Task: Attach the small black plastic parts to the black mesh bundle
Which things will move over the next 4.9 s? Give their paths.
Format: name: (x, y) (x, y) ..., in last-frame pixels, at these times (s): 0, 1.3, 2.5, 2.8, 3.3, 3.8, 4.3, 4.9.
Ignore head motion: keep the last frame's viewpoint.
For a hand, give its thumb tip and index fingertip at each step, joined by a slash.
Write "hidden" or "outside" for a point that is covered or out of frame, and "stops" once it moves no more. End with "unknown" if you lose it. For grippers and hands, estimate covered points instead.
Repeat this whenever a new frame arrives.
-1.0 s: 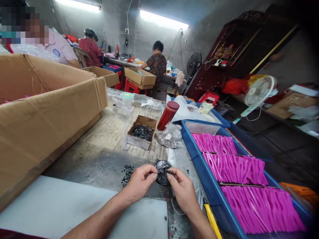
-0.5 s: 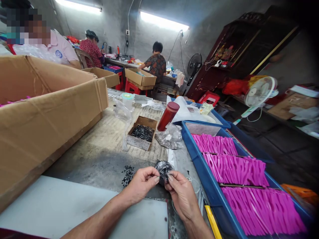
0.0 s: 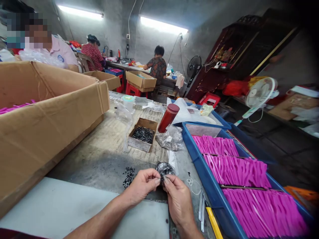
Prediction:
small black plastic part: (162, 178) (163, 180) (163, 183) (163, 183) (163, 182) (163, 183) (152, 169) hidden
left hand: (162, 180)/(160, 182) (162, 181)/(160, 184) (161, 183)/(162, 190) (161, 183)/(162, 189) (160, 183)/(161, 189) (160, 184)/(162, 189) (151, 171)/(150, 175) (139, 132)/(141, 130)
right hand: (164, 179)/(162, 179) (165, 180)/(164, 189) (165, 184)/(164, 191) (165, 183)/(165, 192) (164, 184)/(164, 192) (164, 185)/(161, 182) (171, 184)/(167, 182) (172, 185)/(167, 183)

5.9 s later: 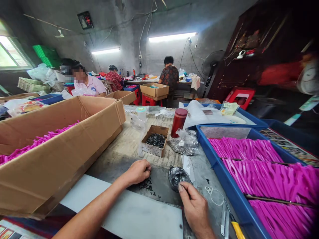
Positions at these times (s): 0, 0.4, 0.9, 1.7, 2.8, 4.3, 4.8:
small black plastic part: hidden (158, 174) (170, 184) (170, 184) (167, 180) (168, 183) (168, 183)
left hand: (145, 172)/(149, 174) (157, 176)/(156, 177) (168, 186)/(169, 185) (170, 188)/(171, 185) (165, 181)/(167, 185) (169, 183)/(167, 186) (168, 184)/(167, 187)
right hand: (180, 187)/(177, 185) (179, 187)/(175, 187) (174, 188)/(170, 186) (173, 189)/(170, 189) (178, 179)/(175, 180) (170, 184)/(170, 181) (170, 185)/(170, 183)

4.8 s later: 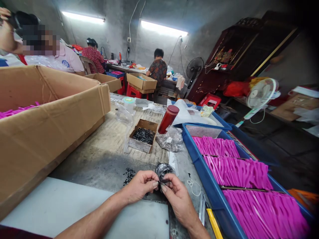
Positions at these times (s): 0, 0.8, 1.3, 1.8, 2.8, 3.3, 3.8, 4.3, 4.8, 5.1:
small black plastic part: hidden hidden hidden hidden hidden hidden hidden (146, 167) (149, 172) (150, 174)
left hand: (160, 184)/(157, 187) (160, 185)/(157, 188) (160, 186)/(159, 192) (158, 185)/(158, 192) (141, 133)/(143, 133) (134, 171)/(137, 173) (136, 178)/(139, 182) (146, 169)/(143, 169) (148, 174)/(149, 175) (148, 176)/(151, 176)
right hand: (162, 185)/(161, 182) (161, 187)/(163, 184) (162, 187)/(164, 185) (161, 185)/(163, 182) (172, 178)/(170, 174) (173, 179)/(170, 175) (171, 179)/(168, 176) (175, 176)/(173, 174) (170, 177)/(164, 176) (166, 178)/(162, 179)

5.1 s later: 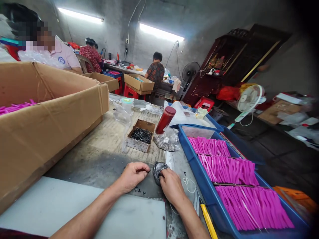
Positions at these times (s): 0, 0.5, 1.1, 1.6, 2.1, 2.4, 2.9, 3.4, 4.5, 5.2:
small black plastic part: (149, 172) (150, 175) (152, 176) (154, 177) (156, 179) (156, 179) (156, 180) (155, 179) (150, 169) hidden
left hand: (146, 173)/(150, 174) (149, 178)/(154, 175) (149, 178)/(151, 179) (155, 179)/(153, 182) (154, 180)/(155, 183) (153, 180)/(155, 184) (153, 180)/(155, 185) (153, 179)/(155, 185) (147, 170)/(147, 174) (157, 154)/(158, 153)
right hand: (163, 176)/(159, 177) (165, 176)/(161, 177) (167, 176)/(163, 173) (160, 178)/(159, 181) (159, 177)/(158, 182) (159, 177)/(158, 182) (159, 178)/(157, 182) (158, 179)/(156, 184) (172, 174)/(168, 173) (173, 174)/(172, 164)

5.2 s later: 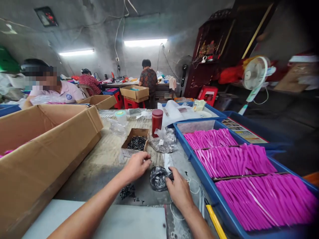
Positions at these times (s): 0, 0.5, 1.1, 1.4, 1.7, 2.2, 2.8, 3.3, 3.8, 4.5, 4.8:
left hand: (148, 161)/(150, 159) (151, 181)/(158, 176) (151, 182)/(156, 177) (150, 182)/(155, 175) (150, 182)/(156, 176) (150, 182)/(156, 177) (126, 177)/(131, 176) (130, 195)/(134, 199) (130, 183)/(132, 187) (145, 182)/(149, 178) (150, 182)/(149, 176)
right hand: (170, 177)/(169, 168) (170, 180)/(164, 167) (169, 176)/(163, 166) (164, 181)/(159, 179) (162, 184)/(157, 185) (161, 183)/(157, 185) stops

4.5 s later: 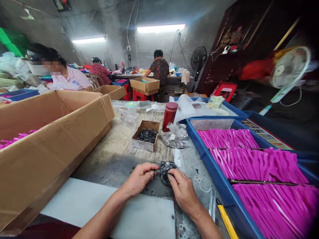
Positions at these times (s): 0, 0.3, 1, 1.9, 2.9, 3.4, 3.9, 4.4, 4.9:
small black plastic part: (155, 172) (160, 171) (164, 176) stops
left hand: (156, 173)/(160, 170) (162, 173)/(161, 168) (161, 175)/(166, 177) (166, 178)/(165, 176) (165, 177)/(163, 172) (164, 177)/(163, 173) stops

